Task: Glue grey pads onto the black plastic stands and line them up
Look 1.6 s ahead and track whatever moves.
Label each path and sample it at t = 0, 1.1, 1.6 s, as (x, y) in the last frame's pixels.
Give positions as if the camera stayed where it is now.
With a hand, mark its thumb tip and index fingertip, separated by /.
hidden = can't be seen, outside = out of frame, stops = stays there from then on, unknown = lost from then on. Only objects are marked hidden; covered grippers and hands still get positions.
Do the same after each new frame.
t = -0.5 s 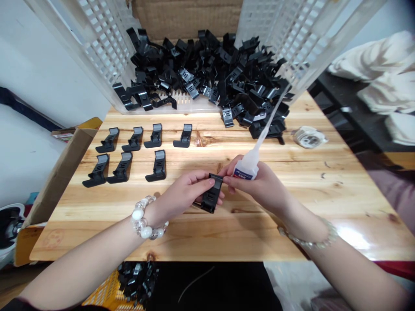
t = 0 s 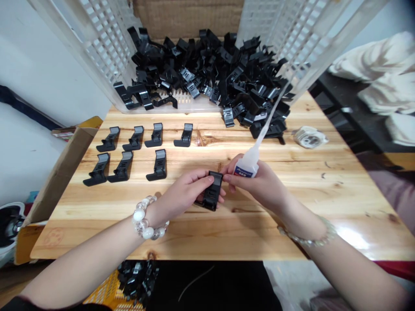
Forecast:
black plastic stand with grey pad: (211, 191) (213, 194) (187, 163)
left hand: (217, 177)/(221, 183) (223, 179)/(224, 188) (193, 151)/(194, 150)

